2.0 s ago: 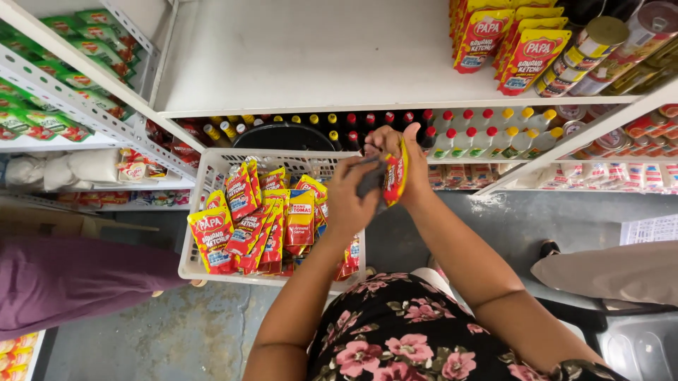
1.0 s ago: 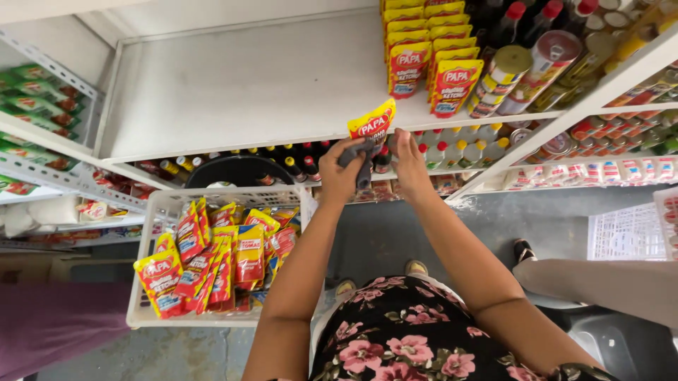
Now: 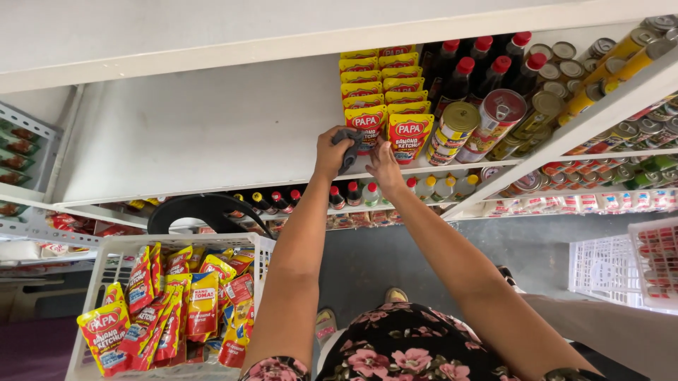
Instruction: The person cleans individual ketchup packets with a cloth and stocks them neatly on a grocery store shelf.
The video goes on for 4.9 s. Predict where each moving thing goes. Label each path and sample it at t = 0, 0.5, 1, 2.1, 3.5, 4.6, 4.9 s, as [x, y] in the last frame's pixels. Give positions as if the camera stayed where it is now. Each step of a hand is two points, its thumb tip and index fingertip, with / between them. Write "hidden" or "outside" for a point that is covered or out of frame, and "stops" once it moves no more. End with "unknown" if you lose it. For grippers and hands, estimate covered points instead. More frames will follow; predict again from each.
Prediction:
dark gray cloth: [347, 147] [340, 157] [224, 247] [184, 326] [161, 314] [237, 275] [237, 271]
red and yellow ketchup pouch: [140, 282] [140, 282] [140, 282] [140, 282] [156, 284] [250, 282] [295, 292]
left hand: [351, 142]/[354, 132] [341, 151]/[340, 140] [230, 250]/[223, 236] [179, 309]/[165, 292] [158, 314]/[154, 302] [242, 273]/[232, 260] [235, 268]/[236, 252]
right hand: [388, 140]/[379, 136] [383, 150]/[375, 143] [293, 213]/[290, 219] [222, 282]/[221, 286] [210, 288]/[208, 287] [270, 263]/[245, 251] [320, 235]/[305, 256]

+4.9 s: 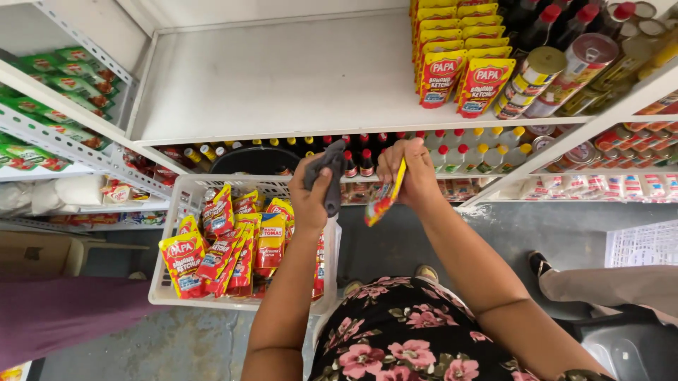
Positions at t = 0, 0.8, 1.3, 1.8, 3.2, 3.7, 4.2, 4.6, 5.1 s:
dark gray cloth: [327, 175] [390, 194] [401, 156] [406, 121] [412, 106] [285, 168] [227, 227] [260, 234] [310, 243]
red and yellow ketchup pouch: [386, 194] [440, 161] [432, 147] [435, 105] [442, 76] [437, 83] stops
red and yellow ketchup pouch: [218, 212] [218, 212] [218, 212] [218, 212] [218, 212] [218, 212] [218, 212] [220, 210] [297, 195]
left hand: [328, 170]/[327, 158] [397, 191]/[400, 176] [405, 153]/[410, 142] [410, 113]/[412, 106] [415, 101]/[412, 94] [287, 164]/[281, 152] [228, 221]/[219, 214] [254, 218]/[233, 221] [310, 251]/[301, 222]
right hand: [416, 140]/[397, 162] [475, 112]/[450, 137] [440, 125]/[432, 124] [441, 123]/[437, 114] [436, 113]/[441, 99] [361, 154]/[359, 150] [314, 200]/[319, 189] [302, 209]/[304, 203] [309, 175]/[294, 174]

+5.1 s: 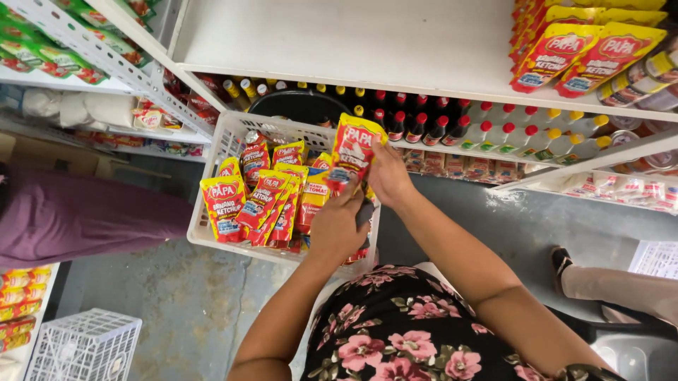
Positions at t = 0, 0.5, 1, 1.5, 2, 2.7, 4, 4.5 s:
dark gray cloth: [364, 212] [361, 161] [384, 135] [390, 164] [391, 165] [420, 172] [431, 153] [430, 152]
red and yellow ketchup pouch: [353, 155] [382, 158] [400, 148] [416, 130] [426, 135] [414, 115] [456, 90] [451, 104]
left hand: [364, 221]/[358, 187] [369, 151]/[373, 131] [387, 128]/[383, 105] [403, 174]/[406, 150] [396, 164]/[401, 145] [420, 177]/[430, 150] [445, 156]/[444, 125] [436, 157]/[446, 127]
right hand: [376, 137]/[358, 132] [396, 137]/[380, 141] [413, 127]/[396, 129] [456, 102]/[435, 98] [454, 102]/[431, 102] [438, 120]/[431, 89] [485, 102]/[486, 61] [491, 134]/[466, 77]

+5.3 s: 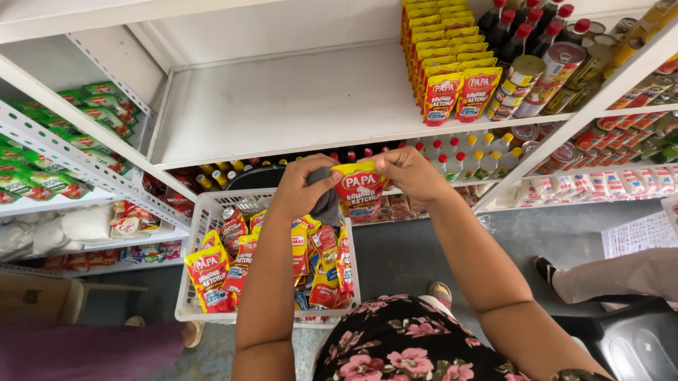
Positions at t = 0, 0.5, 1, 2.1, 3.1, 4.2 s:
dark gray cloth: [324, 196] [327, 188] [369, 142] [363, 32] [372, 30] [375, 36]
red and yellow ketchup pouch: [360, 190] [377, 176] [392, 119] [382, 24] [388, 24] [389, 28]
left hand: [341, 175]/[336, 171] [337, 171]/[334, 157] [374, 123]/[376, 125] [364, 7]/[365, 9] [374, 6]/[375, 6] [373, 13]/[375, 13]
right hand: [376, 157]/[365, 165] [388, 153]/[375, 155] [398, 110]/[387, 111] [374, 120]/[380, 101] stops

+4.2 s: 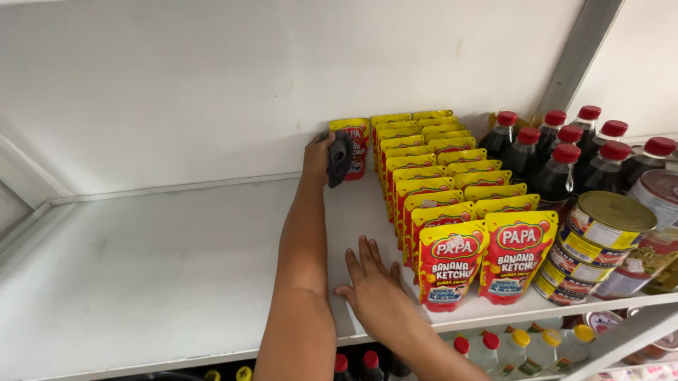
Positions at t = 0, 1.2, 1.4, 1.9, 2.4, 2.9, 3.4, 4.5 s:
dark gray cloth: [339, 158] outside outside outside outside outside outside outside
left hand: [333, 133]/[337, 133] outside outside outside outside outside outside outside
right hand: [339, 291]/[352, 251] outside outside outside outside outside outside outside

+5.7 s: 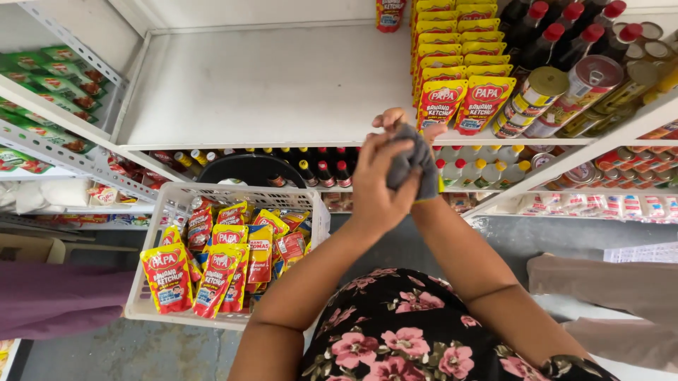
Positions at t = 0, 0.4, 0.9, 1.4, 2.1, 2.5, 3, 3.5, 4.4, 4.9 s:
dark gray cloth: [412, 164] [358, 190] [358, 165] [356, 134] [366, 39] [372, 1] outside outside [345, 28] [278, 179]
red and yellow ketchup pouch: [428, 159] [411, 157] [387, 142] [383, 108] [390, 20] outside outside outside [382, 7] [382, 7]
left hand: [411, 167]/[404, 143] [354, 189]/[358, 170] [363, 159]/[371, 139] [358, 127]/[365, 109] [367, 36]/[369, 22] outside outside outside [339, 7]/outside [276, 175]/[272, 160]
right hand: [446, 127]/[391, 127] [445, 105]/[418, 133] [421, 103]/[407, 115] [407, 100]/[399, 114] [382, 106]/[382, 100] [369, 92]/[365, 80] [370, 91]/[365, 78] [373, 89]/[370, 74] [370, 111]/[368, 102] [349, 144]/[345, 132]

